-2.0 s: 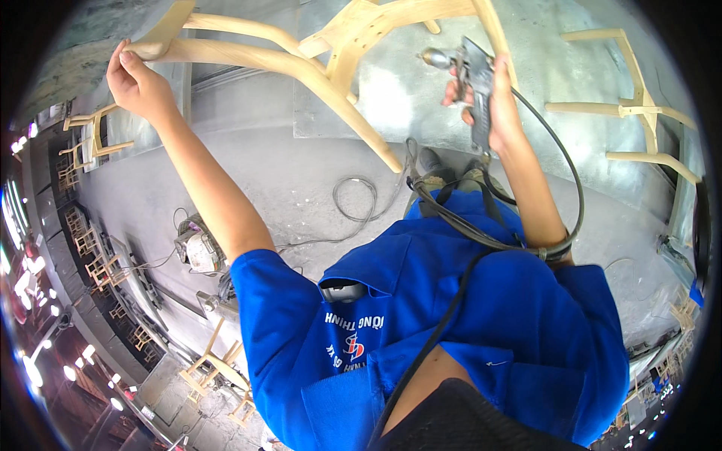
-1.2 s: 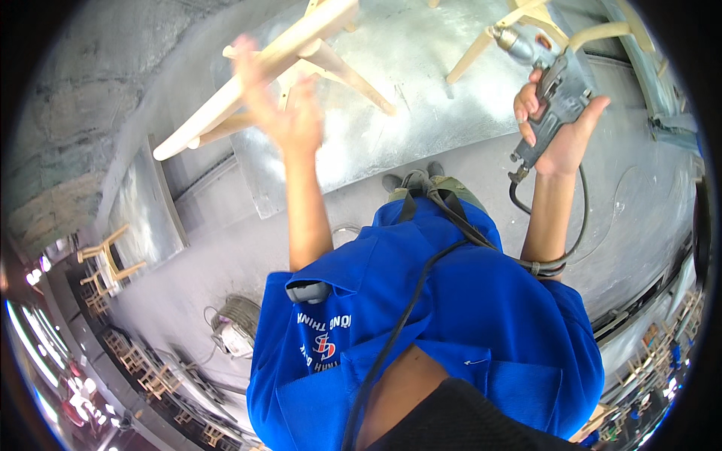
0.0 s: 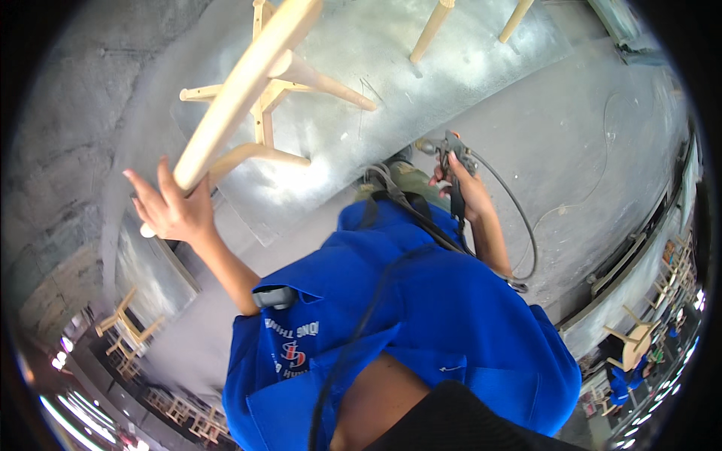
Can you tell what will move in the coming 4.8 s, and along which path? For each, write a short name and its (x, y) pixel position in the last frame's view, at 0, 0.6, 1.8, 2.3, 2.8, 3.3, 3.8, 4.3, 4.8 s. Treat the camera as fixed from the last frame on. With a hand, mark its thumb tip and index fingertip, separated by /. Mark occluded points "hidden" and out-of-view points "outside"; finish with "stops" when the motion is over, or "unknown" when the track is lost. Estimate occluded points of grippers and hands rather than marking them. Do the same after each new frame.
grey metal spray gun: (453, 158) (362, 46) (267, 147) (285, 164) (243, 139) (247, 133) (225, 166) (130, 167) (51, 146)
light wooden chair frame: (265, 92) (247, 107) (197, 131) (192, 132) (188, 107) (185, 100) (182, 106) (190, 117) (199, 122)
black spray hose: (463, 250) (421, 190) (313, 258) (310, 262) (288, 238) (284, 246) (285, 281) (255, 296) (277, 282)
left hand: (197, 163)/(164, 156) (105, 172)/(64, 180) (240, 180)/(224, 181) (232, 181)/(219, 179) (212, 174)/(204, 173) (206, 171)/(198, 171) (231, 188)/(214, 188) (255, 203)/(238, 203) (266, 210)/(250, 210)
right hand: (454, 151)/(438, 159) (368, 27)/(354, 52) (265, 141)/(268, 131) (286, 156)/(286, 158) (243, 147)/(242, 129) (248, 132)/(248, 120) (224, 176)/(225, 150) (129, 183)/(119, 147) (29, 158)/(50, 137)

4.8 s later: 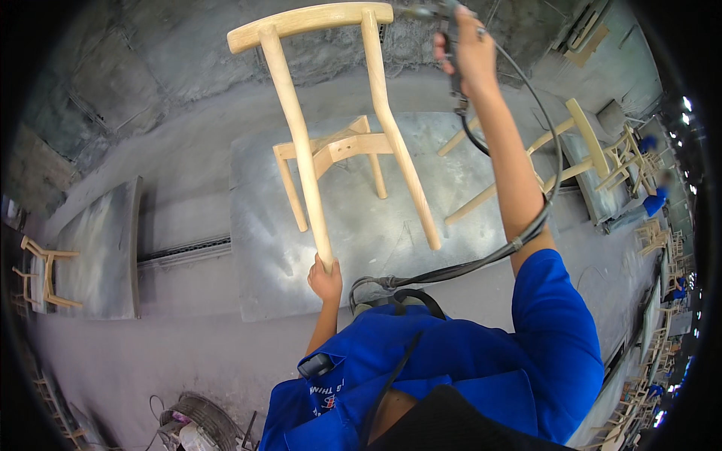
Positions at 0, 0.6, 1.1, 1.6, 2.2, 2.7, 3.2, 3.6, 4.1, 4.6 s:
grey metal spray gun: (450, 28) (482, 267) (489, 286) (522, 305) (470, 318) (453, 317) (399, 324) (454, 340) (355, 316) (335, 308)
light wooden chair frame: (336, 147) (354, 172) (390, 201) (396, 208) stops
black spray hose: (457, 271) (445, 319) (466, 349) (462, 391) (435, 390) (404, 400) (368, 394) (370, 411) (334, 410) (277, 405)
left hand: (337, 261)/(318, 253) (328, 261)/(312, 249) (362, 257)/(353, 245) (407, 316)/(407, 319) (358, 361)/(352, 374) (337, 349)/(329, 363) (308, 337)/(300, 354) (351, 350)/(341, 364) (279, 342)/(281, 356) (254, 307)/(257, 325)
right hand: (460, 11)/(444, 23) (500, 255)/(482, 256) (514, 276)/(483, 274) (549, 306)/(516, 295) (490, 312)/(467, 312) (477, 316)/(445, 312) (424, 316)/(397, 316) (478, 345)/(449, 336) (347, 317)/(347, 322) (327, 315)/(342, 310)

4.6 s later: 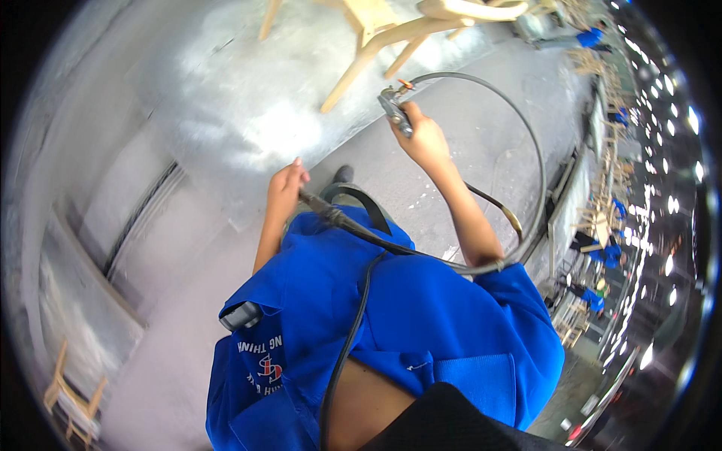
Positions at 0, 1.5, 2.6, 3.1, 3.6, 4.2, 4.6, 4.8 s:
grey metal spray gun: (395, 109) (604, 116) (420, 143) (282, 77) (213, 48) (232, 22) (384, 159) (433, 166)
black spray hose: (389, 245) (495, 229) (463, 174) (372, 247) (322, 218) (353, 246) (388, 251) (426, 246)
left hand: (297, 160)/(305, 181) (422, 146)/(410, 170) (412, 139)/(406, 150) (226, 247)/(242, 245) (224, 286)/(242, 285) (217, 246)/(233, 247) (296, 198)/(304, 210) (356, 181)/(356, 195)
right hand: (392, 119)/(402, 109) (611, 107)/(601, 104) (412, 135)/(411, 146) (271, 88)/(271, 65) (212, 55)/(213, 47) (231, 43)/(232, 24) (386, 148)/(377, 139) (434, 158)/(426, 151)

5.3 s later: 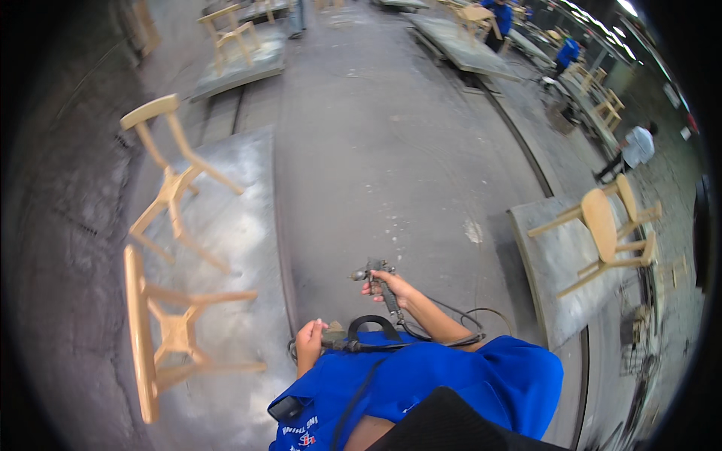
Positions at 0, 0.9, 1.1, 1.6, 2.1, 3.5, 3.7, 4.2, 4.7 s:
grey metal spray gun: (378, 277) (372, 156) (370, 148) (344, 100) (278, 111) (190, 175) (219, 144) (242, 91) (210, 116)
light wooden chair frame: (173, 188) (173, 188) (173, 188) (180, 184) (198, 157) (172, 153) (174, 149) (196, 158) (180, 185)
black spray hose: (406, 344) (365, 203) (369, 171) (353, 130) (298, 122) (235, 128) (255, 108) (274, 89) (242, 113)
left hand: (318, 321)/(326, 329) (298, 154)/(292, 153) (201, 116)/(181, 115) (177, 116)/(168, 119) (220, 102)/(205, 95) (174, 105)/(162, 113) (174, 106)/(163, 115) (189, 98)/(175, 102) (111, 130)/(103, 136)
right hand: (372, 270)/(366, 275) (365, 150)/(366, 158) (362, 142)/(365, 151) (337, 95)/(339, 103) (275, 111)/(277, 116) (185, 168)/(195, 177) (210, 140)/(222, 150) (239, 80)/(239, 95) (211, 106)/(208, 119)

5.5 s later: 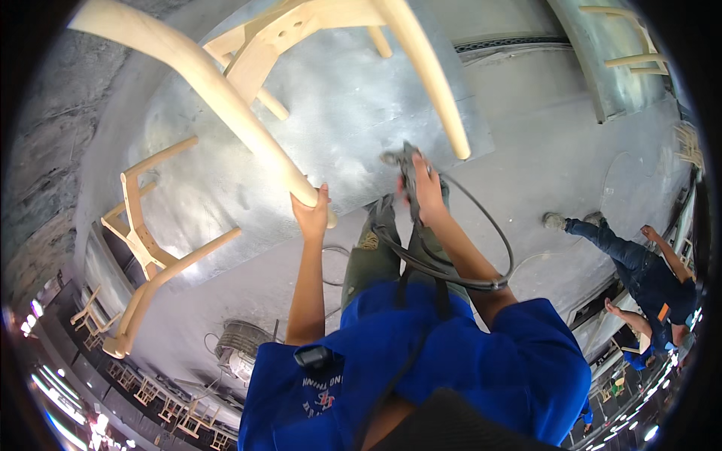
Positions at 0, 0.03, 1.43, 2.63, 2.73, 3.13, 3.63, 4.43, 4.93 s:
grey metal spray gun: (407, 167) (396, 157) (362, 42) (380, 43) (388, 61) (387, 146) outside hidden hidden
light wooden chair frame: (282, 32) (283, 30) outside (242, 7) (238, 7) outside (253, 17) (261, 43) (254, 55)
black spray hose: (440, 274) (427, 268) (366, 198) (382, 196) (386, 211) (489, 299) (447, 292) (490, 386) (567, 255)
left hand: (325, 183)/(306, 180) (323, 183)/(305, 180) (251, 107)/(243, 111) (253, 117)/(245, 122) (254, 120)/(246, 125) (270, 139)/(261, 143) (307, 164)/(296, 167) (360, 176)/(345, 175) (367, 173)/(353, 175)
right hand: (417, 155)/(405, 160) (406, 142)/(393, 147) (353, 48)/(362, 33) (388, 40)/(376, 44) (393, 58)/(381, 61) (389, 157)/(389, 134) outside unknown

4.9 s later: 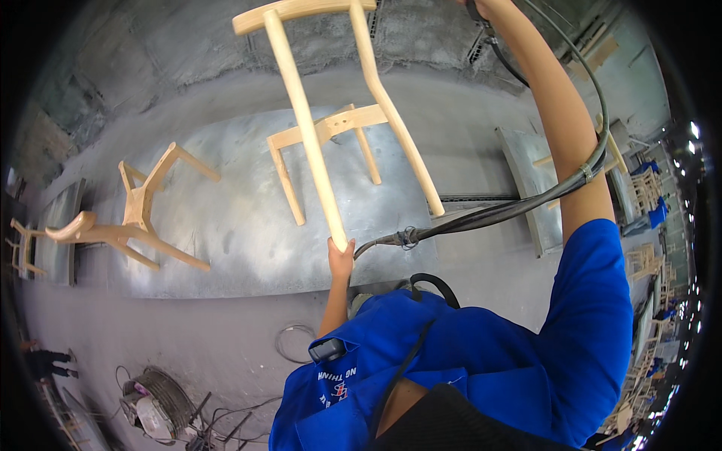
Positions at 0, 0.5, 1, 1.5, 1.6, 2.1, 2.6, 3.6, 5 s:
grey metal spray gun: (474, 7) (513, 173) (475, 295) (529, 245) (546, 253) (473, 276) (464, 290) (388, 301) (496, 344)
light wooden chair frame: (333, 124) (342, 136) (352, 154) (381, 158) (379, 162) (379, 170) stops
black spray hose: (485, 216) (480, 298) (439, 297) (494, 323) (504, 330) (453, 356) (435, 360) (370, 381) (389, 383)
left hand: (353, 239)/(341, 240) (355, 264)/(341, 261) (361, 259)/(345, 261) (344, 187)/(325, 174) (350, 203)/(328, 191) (380, 323)/(373, 332) (375, 307)/(368, 326) (299, 316)/(299, 332) (329, 203)/(326, 181)
right hand: outside (511, 164)/(514, 161) (483, 282)/(471, 286) (554, 244)/(520, 236) (569, 254)/(535, 240) (491, 269)/(470, 270) (483, 285)/(461, 283) (410, 292)/(386, 294) (526, 341)/(503, 320)

